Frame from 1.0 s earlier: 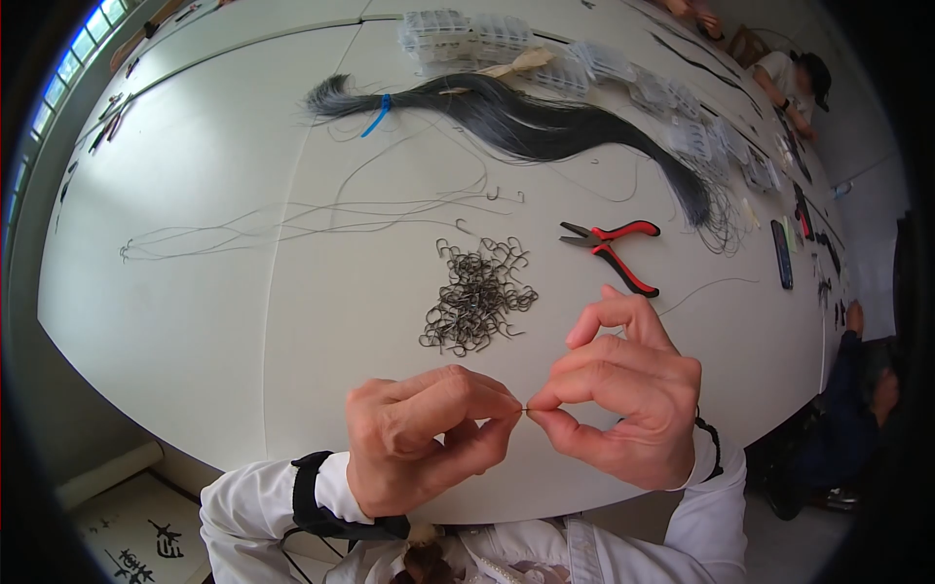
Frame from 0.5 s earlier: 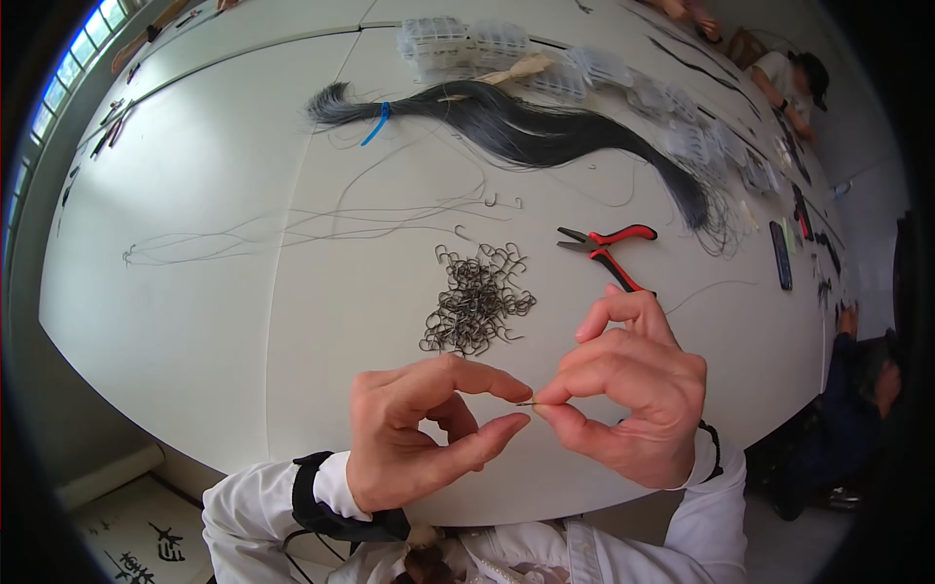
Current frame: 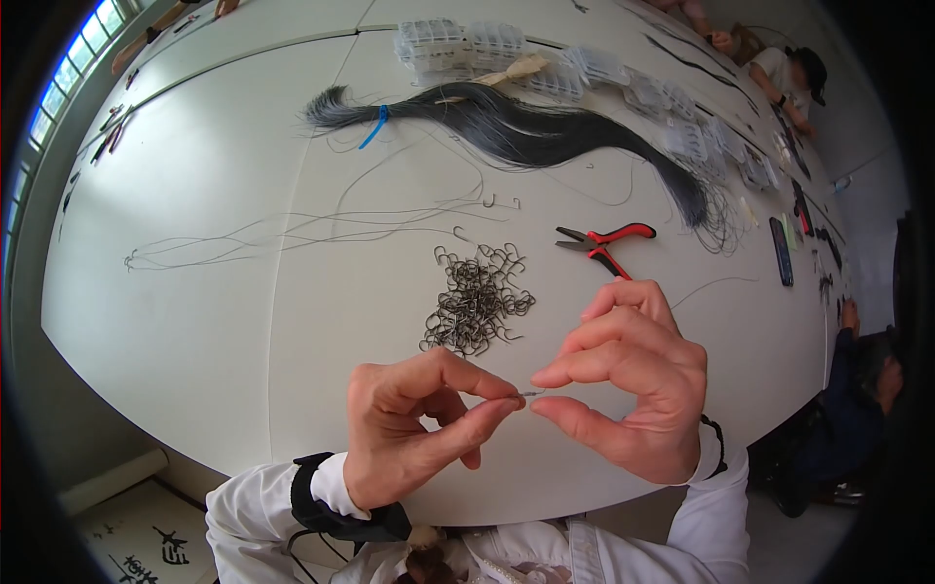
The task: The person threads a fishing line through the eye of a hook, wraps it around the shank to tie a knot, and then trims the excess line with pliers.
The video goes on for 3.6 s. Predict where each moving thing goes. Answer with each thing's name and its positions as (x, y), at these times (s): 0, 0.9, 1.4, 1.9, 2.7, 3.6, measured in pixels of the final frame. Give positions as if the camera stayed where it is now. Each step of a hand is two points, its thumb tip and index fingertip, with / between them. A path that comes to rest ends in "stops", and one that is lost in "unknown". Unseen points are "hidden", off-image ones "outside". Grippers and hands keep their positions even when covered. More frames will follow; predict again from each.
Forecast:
right hand: (548, 402)/(549, 374) (546, 403)/(547, 371) (551, 394)/(553, 383) (550, 398)/(551, 379) (550, 391)/(558, 375) (525, 407)/(532, 396)

